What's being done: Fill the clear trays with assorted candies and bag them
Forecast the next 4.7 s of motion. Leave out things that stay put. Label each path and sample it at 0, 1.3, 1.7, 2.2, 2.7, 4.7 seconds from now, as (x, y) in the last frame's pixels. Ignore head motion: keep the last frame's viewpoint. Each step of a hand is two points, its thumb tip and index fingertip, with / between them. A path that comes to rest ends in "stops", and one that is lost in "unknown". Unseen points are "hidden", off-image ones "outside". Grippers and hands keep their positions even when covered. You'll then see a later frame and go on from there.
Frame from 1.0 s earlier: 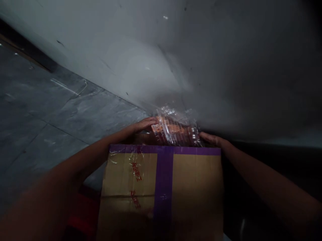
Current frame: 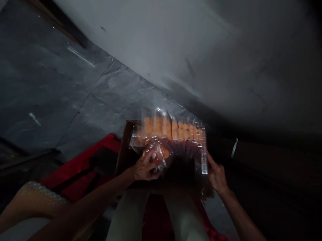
cardboard box with purple tape: (164, 164) (175, 166) (171, 156) (165, 136) (161, 145) (161, 145)
stack of bagged candy trays: (171, 139) (177, 149) (177, 141) (170, 121) (166, 135) (161, 137)
left hand: (159, 173)/(161, 162) (145, 152)/(133, 136) (132, 144)/(131, 144) (128, 119)/(128, 117) (165, 134)/(161, 125) (161, 139)/(162, 134)
right hand: (206, 165)/(204, 150) (203, 169)/(200, 163) (206, 164)/(201, 160) (196, 146)/(194, 142) (197, 143)/(205, 135) (196, 147)/(197, 139)

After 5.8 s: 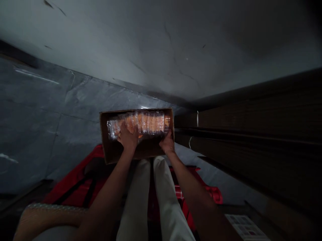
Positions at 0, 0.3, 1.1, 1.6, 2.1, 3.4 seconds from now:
stack of bagged candy trays: (139, 125) (139, 125) (126, 132) stops
single bagged candy tray: (167, 125) (168, 124) (165, 128) (173, 147) (166, 126) (184, 133)
left hand: (136, 127)/(125, 122) (135, 127)/(123, 123) (165, 126)/(148, 109) (160, 123)/(156, 117) (159, 120)/(152, 103) (186, 147)/(188, 149)
right hand: (163, 142)/(170, 131) (166, 141)/(170, 131) (168, 153)/(167, 132) (183, 135)/(177, 121) (188, 118)/(179, 119) (184, 139)/(182, 130)

